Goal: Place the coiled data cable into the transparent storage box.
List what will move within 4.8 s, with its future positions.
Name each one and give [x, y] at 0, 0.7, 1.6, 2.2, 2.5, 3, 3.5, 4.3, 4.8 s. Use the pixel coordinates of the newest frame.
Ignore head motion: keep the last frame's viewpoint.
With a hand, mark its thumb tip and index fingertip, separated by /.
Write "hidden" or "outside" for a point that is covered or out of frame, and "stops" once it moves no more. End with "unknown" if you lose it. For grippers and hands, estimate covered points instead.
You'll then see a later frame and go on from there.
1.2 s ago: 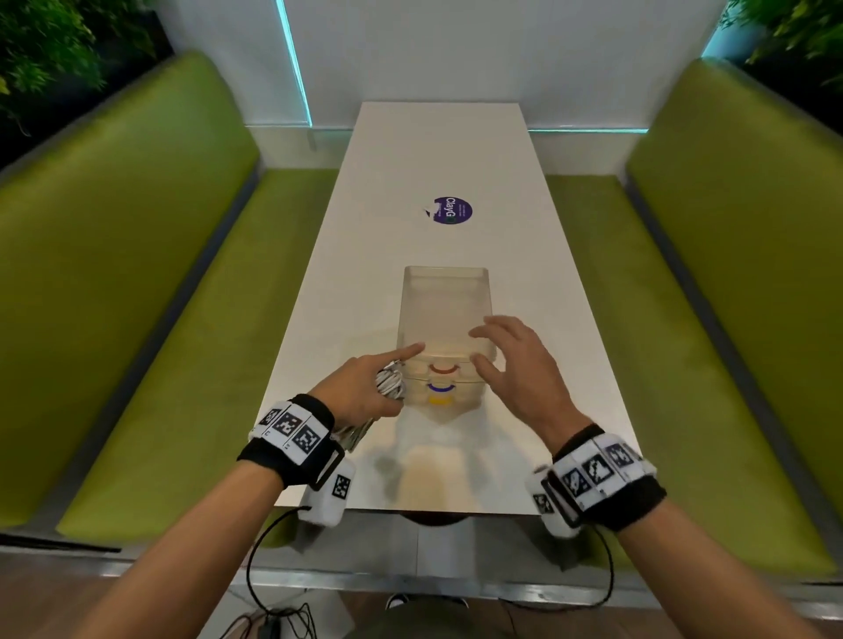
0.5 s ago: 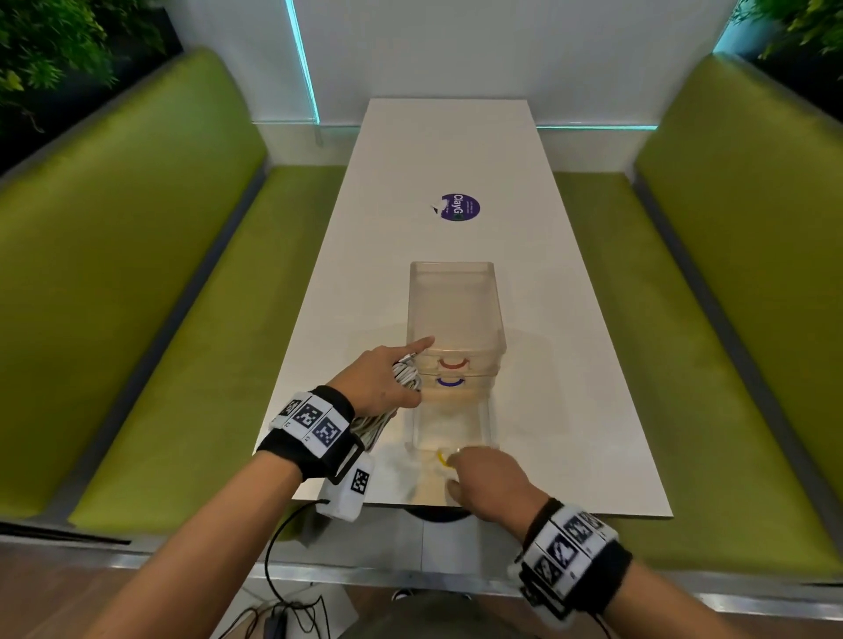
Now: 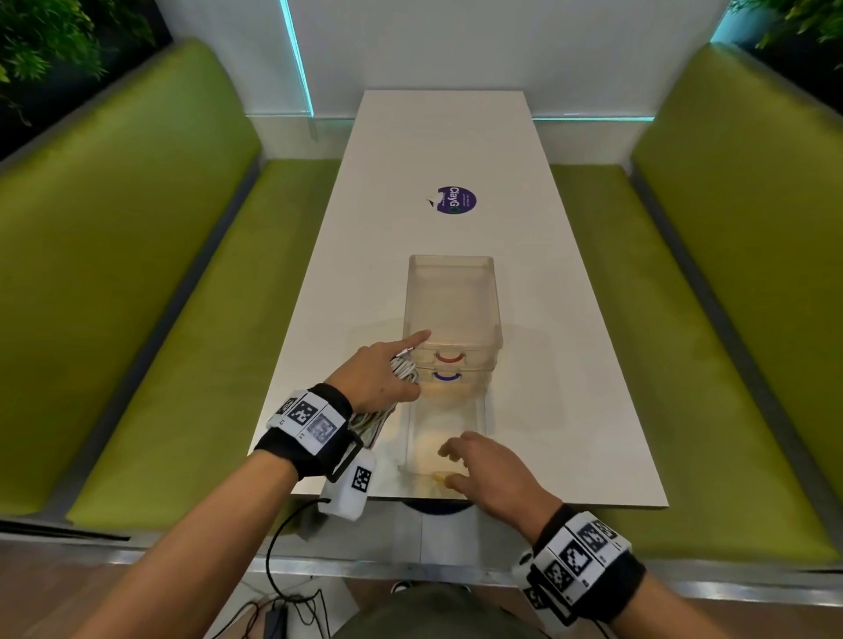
coiled white and grey data cable: [398, 377] [436, 412] [439, 401] [441, 404] [438, 393] [451, 398] [449, 395] stops
transparent storage box with drawers: [452, 319] [452, 319] [440, 308] stops
left hand: [416, 388]/[432, 328] [412, 367]/[393, 332] [408, 345]/[440, 324] stops
right hand: [445, 474]/[438, 447] [422, 445]/[420, 424] [421, 404]/[476, 374] [427, 456]/[456, 442] [439, 416]/[453, 387] [409, 442]/[393, 398] [441, 409]/[432, 400] [399, 442]/[402, 392] [413, 429]/[415, 423]

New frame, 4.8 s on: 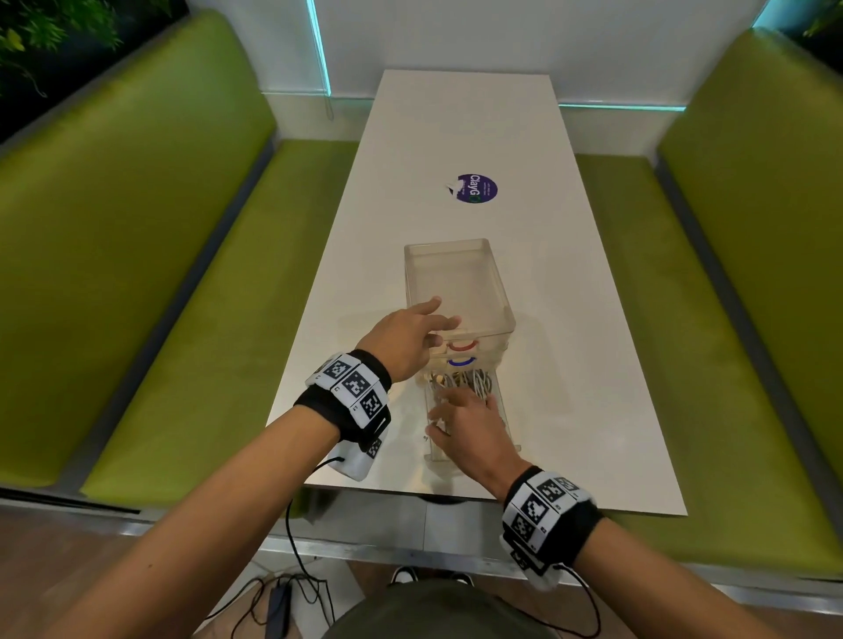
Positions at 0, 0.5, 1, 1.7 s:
clear drawer with yellow handle: [466, 424] [466, 424] [466, 424] [455, 410]
right hand: [428, 425]/[431, 419] [442, 446]/[447, 424] [440, 467]/[437, 392] [475, 447]/[461, 406]

